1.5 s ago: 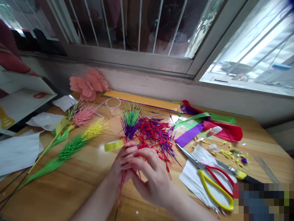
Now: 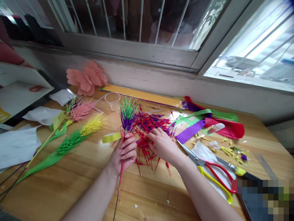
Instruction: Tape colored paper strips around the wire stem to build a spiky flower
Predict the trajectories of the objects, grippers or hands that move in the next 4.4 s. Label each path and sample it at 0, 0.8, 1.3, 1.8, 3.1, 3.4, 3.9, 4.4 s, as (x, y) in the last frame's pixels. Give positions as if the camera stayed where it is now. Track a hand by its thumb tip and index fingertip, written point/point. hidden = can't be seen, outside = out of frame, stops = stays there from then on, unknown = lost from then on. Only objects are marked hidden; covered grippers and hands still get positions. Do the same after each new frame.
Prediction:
green and purple spiky flower on wire stem: (126, 130) (129, 131) (131, 131) (132, 132) (132, 132) (131, 132) (132, 131) (133, 133)
yellow tape roll: (111, 138) (114, 139) (116, 139) (117, 140) (120, 138) (121, 137) (126, 140) (131, 147)
purple pointed paper strip: hidden hidden hidden (157, 131) (138, 126) (137, 127) (137, 128) hidden
left hand: (124, 132)/(125, 138) (128, 133)/(127, 139) (129, 135)/(129, 139) (130, 136)/(131, 139) (131, 137)/(131, 139) (131, 136)/(133, 141) (135, 136)/(132, 148) (137, 140)/(135, 147)
right hand: (151, 142)/(148, 140) (168, 138)/(166, 139) (160, 137)/(160, 136) (157, 131)/(157, 132) (135, 128)/(139, 126) (134, 130)/(137, 129) (134, 130)/(136, 131) (140, 155)/(129, 145)

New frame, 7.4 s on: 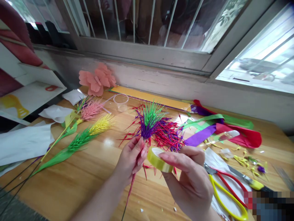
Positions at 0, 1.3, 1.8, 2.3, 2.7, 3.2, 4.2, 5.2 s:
green and purple spiky flower on wire stem: (146, 136) hidden (139, 133) (136, 133) (137, 133) (140, 134) (141, 135) (144, 136)
yellow tape roll: (160, 160) (137, 155) (125, 138) (122, 139) (123, 140) (126, 138) (127, 138) (129, 137)
purple pointed paper strip: hidden hidden hidden hidden hidden hidden (173, 147) (150, 133)
right hand: (166, 164)/(162, 160) (141, 162)/(131, 158) (137, 155)/(130, 148) (177, 152)/(175, 152) (173, 152)/(174, 153) (178, 153)/(178, 153) (171, 147)/(167, 145) (147, 136)/(148, 139)

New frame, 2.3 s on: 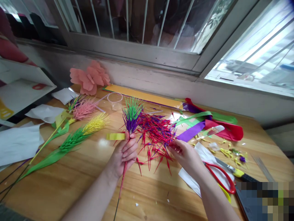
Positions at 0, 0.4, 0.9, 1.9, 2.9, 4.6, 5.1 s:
green and purple spiky flower on wire stem: (130, 130) (131, 130) (134, 132) (135, 132) (137, 133) (134, 132) (131, 132)
yellow tape roll: (116, 136) (117, 138) (120, 136) (121, 136) (123, 135) (120, 136) (114, 144)
purple pointed paper strip: hidden hidden hidden (166, 142) (143, 130) hidden hidden
left hand: (130, 134)/(130, 138) (132, 135)/(131, 141) (134, 135)/(135, 142) (135, 134)/(136, 143) (137, 135)/(136, 146) (135, 134)/(137, 143) unknown
right hand: (170, 147)/(168, 148) (166, 147)/(167, 148) (171, 148)/(171, 148) (164, 143)/(161, 141) (141, 133)/(142, 136) (134, 143)/(133, 132) (117, 146)/(113, 142)

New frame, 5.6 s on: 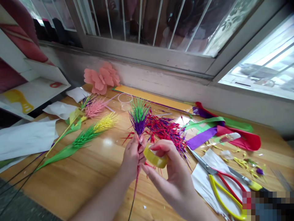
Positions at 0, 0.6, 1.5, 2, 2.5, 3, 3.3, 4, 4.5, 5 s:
green and purple spiky flower on wire stem: (140, 133) (143, 134) (148, 137) (152, 140) (160, 136) (171, 132) (174, 130) (175, 133) (173, 134) (163, 136)
yellow tape roll: (156, 156) (164, 149) (169, 152) (173, 161) (185, 168) (198, 165) (206, 165) (213, 173) (213, 172) (216, 180)
left hand: (139, 132)/(143, 143) (142, 134)/(145, 146) (145, 139)/(147, 152) (148, 143)/(149, 159) (159, 143)/(157, 145) (171, 135)/(166, 150) (176, 134)/(172, 143) (179, 140)/(172, 149) (175, 139)/(171, 149) (165, 145)/(161, 144)
right hand: (146, 163)/(150, 152) (155, 149)/(149, 144) (159, 151)/(154, 148) (164, 161)/(158, 152) (175, 164)/(173, 156) (190, 167)/(190, 155) (198, 170)/(199, 157) (200, 178)/(205, 163) (202, 186)/(237, 188) (212, 203)/(245, 204)

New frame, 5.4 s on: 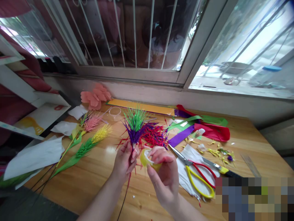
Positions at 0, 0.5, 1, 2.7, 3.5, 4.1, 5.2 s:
yellow tape roll: (150, 159) (151, 160) (150, 159) (113, 150) (121, 154) (123, 147) (124, 146)
purple pointed paper strip: hidden hidden hidden hidden hidden (155, 141) (135, 139)
left hand: (132, 144)/(134, 149) (134, 143)/(134, 150) (133, 146)/(134, 148) (132, 145)/(133, 142) (131, 150)/(127, 153) (132, 148)/(130, 148) (133, 147)/(133, 146)
right hand: (152, 166)/(157, 164) (152, 167)/(156, 165) (150, 166)/(154, 162) (114, 150)/(115, 141) (148, 146)/(147, 147) (154, 142)/(155, 142) (133, 142)/(136, 142)

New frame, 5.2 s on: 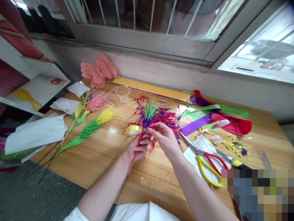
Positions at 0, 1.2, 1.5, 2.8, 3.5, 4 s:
right hand: (148, 128)/(150, 128) (147, 128)/(148, 129) (148, 127)/(149, 129) (149, 128)/(151, 129) (148, 130)/(150, 129) (131, 142)/(129, 130)

